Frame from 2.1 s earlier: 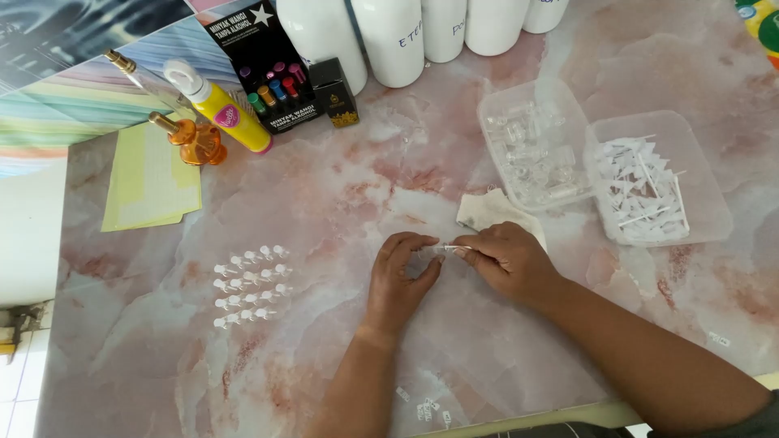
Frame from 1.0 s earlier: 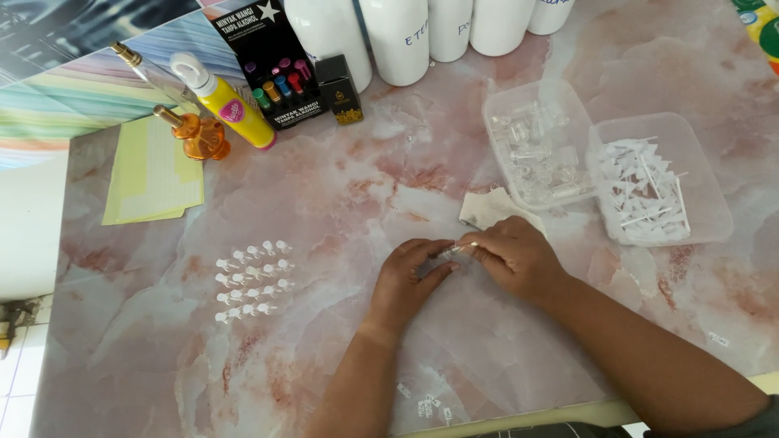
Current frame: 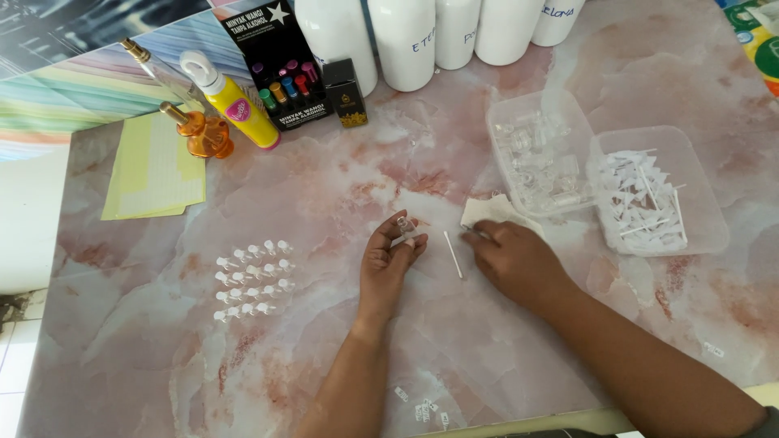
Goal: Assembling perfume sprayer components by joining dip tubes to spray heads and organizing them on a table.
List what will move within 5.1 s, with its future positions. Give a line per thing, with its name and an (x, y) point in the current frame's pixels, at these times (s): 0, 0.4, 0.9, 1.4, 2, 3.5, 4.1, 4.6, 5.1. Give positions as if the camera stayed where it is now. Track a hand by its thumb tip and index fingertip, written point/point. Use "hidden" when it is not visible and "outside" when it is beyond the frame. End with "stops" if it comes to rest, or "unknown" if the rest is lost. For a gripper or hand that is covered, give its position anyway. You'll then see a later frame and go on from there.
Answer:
off-white wiping cloth: (497, 214) (484, 227) (509, 248) (478, 254) (460, 233) (473, 264) (469, 257) (461, 252) (480, 303)
small clear glass vial: (405, 227) (424, 236) (438, 245) (452, 252) (444, 244) (439, 256) (438, 247) (445, 249) (450, 264)
left hand: (412, 242)/(406, 214) (433, 249)/(418, 225) (448, 257)/(436, 238) (466, 270)/(454, 248) (450, 261)/(448, 237) (456, 269)/(449, 241) (438, 250)/(451, 230) (445, 254)/(465, 234) (459, 270)/(464, 254)
right hand: (472, 247)/(463, 234) (485, 243)/(498, 242) (494, 245)/(505, 237) (472, 248)/(466, 240) (465, 254)/(457, 242) (460, 267)/(451, 249) (459, 263)/(452, 242) (458, 270)/(453, 249) (459, 255)/(459, 230)

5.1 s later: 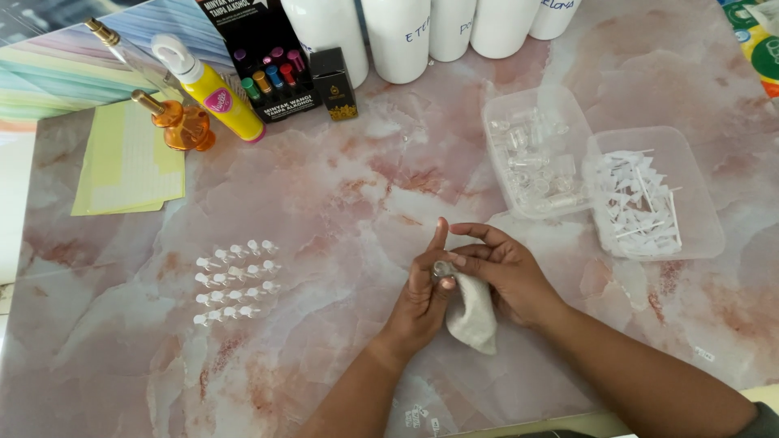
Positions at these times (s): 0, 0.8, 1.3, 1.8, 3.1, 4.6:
off-white wiping cloth: (472, 311) (480, 287) (479, 293) (479, 293) (515, 281) (515, 281)
small clear glass vial: (442, 270) (452, 271) (455, 267) (458, 281) (432, 261) (438, 268)
left hand: (451, 277)/(457, 260) (466, 286)/(434, 248) (455, 278)/(422, 231) (462, 291)/(457, 259) (429, 267)/(408, 222) (577, 256)/(563, 202)
right hand: (451, 259)/(451, 233) (467, 268)/(465, 260) (464, 269)/(449, 258) (469, 279)/(463, 271) (447, 261)/(430, 236) (598, 214)/(589, 189)

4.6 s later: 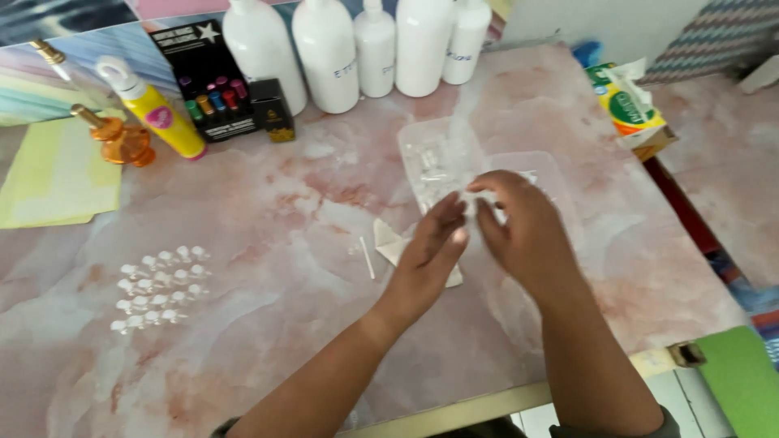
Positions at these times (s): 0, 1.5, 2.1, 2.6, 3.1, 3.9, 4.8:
white vial cap with stem: (470, 201) hidden (371, 229) (362, 236) (359, 242) (366, 250) (363, 250)
left hand: (461, 236)/(453, 196) (385, 222)/(375, 191) (371, 262)/(339, 224) (369, 255)/(365, 237) (358, 257)/(344, 232) (361, 261)/(354, 248) (362, 260)/(356, 246)
right hand: (480, 206)/(471, 186) (390, 223)/(374, 216) (370, 236)/(365, 220) (364, 241)/(358, 229) (366, 245)/(359, 233) (371, 252)/(367, 244) (362, 250)/(366, 245)

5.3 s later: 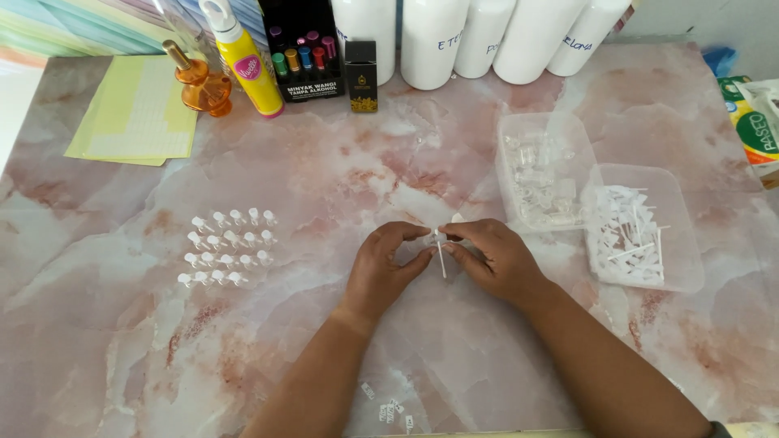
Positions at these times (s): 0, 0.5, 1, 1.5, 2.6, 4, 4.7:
small clear glass vial: (426, 241) (431, 246) (433, 249) (435, 241) (427, 238) (432, 237) (262, 287)
white vial cap with stem: (436, 232) (441, 241) (443, 247) (442, 234) (426, 230) (431, 232) (259, 282)
left hand: (433, 248)/(427, 230) (437, 255)/(430, 239) (438, 257)/(431, 242) (435, 248)/(436, 229) (418, 243)/(402, 195) (425, 247)/(425, 225) (297, 325)/(246, 291)
right hand: (452, 245)/(441, 229) (449, 238)/(439, 238) (447, 237)/(444, 244) (449, 233)/(443, 230) (430, 245)/(426, 221) (436, 246)/(430, 223) (264, 295)/(255, 268)

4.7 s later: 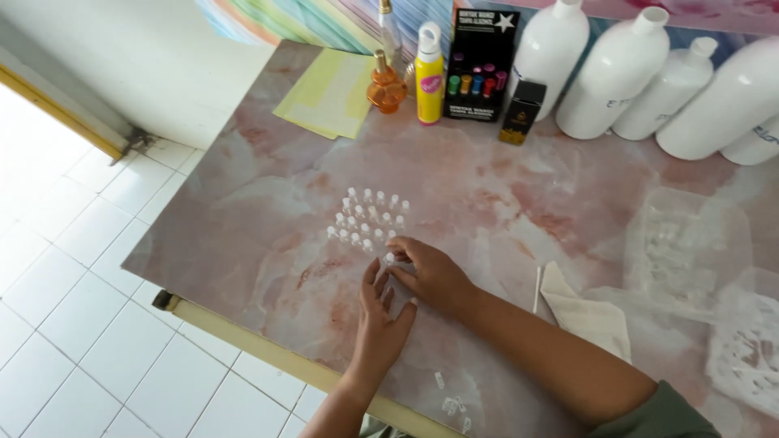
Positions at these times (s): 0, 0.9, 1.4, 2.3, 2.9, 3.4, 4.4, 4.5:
left hand: (410, 302)/(380, 260) (429, 311)/(406, 268) (543, 282)/(559, 272) (772, 230)/(709, 216) outside (551, 284)/(558, 260) (550, 275)/(555, 258) (547, 276)/(553, 259)
right hand: (391, 268)/(387, 244) (418, 264)/(430, 271) (553, 291)/(556, 293) (677, 261)/(678, 254) (675, 257)/(680, 249) (552, 294)/(567, 288) (550, 288)/(563, 276) (551, 289)/(563, 278)

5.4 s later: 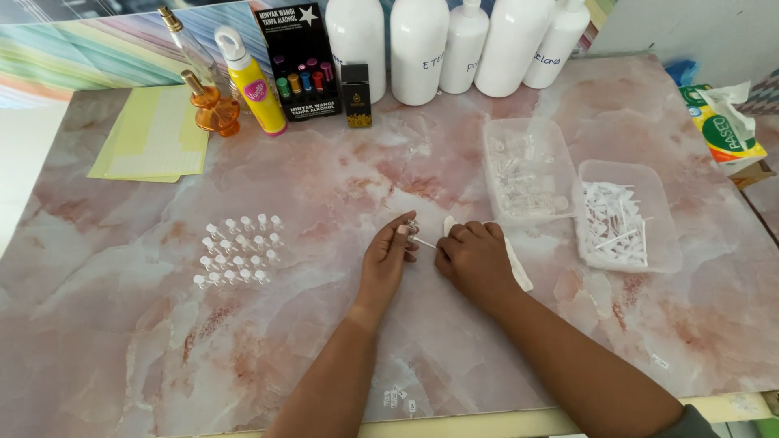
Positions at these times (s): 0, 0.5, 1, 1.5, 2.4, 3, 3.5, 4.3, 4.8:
white cotton swab: (426, 243) (426, 237) (440, 235) (445, 238) (445, 240) (449, 247) (453, 238) (445, 240) (450, 253)
small clear glass vial: (411, 231) (412, 225) (417, 229) (420, 235) (432, 246) (433, 253) (439, 249) (432, 248) (432, 256)
left hand: (401, 227)/(412, 214) (399, 225)/(404, 217) (406, 223)/(413, 219) (407, 224)/(418, 223) (441, 258)/(436, 238) (442, 265)/(435, 243) (446, 262)/(441, 240) (436, 260)/(433, 236) (439, 251)/(441, 260)
right hand: (439, 249)/(444, 245) (436, 244)/(440, 239) (462, 240)/(457, 231) (466, 242)/(461, 233) (467, 240)/(461, 236) (466, 242)/(461, 235) (475, 232)/(468, 230) (463, 240)/(460, 243) (468, 247)/(463, 242)

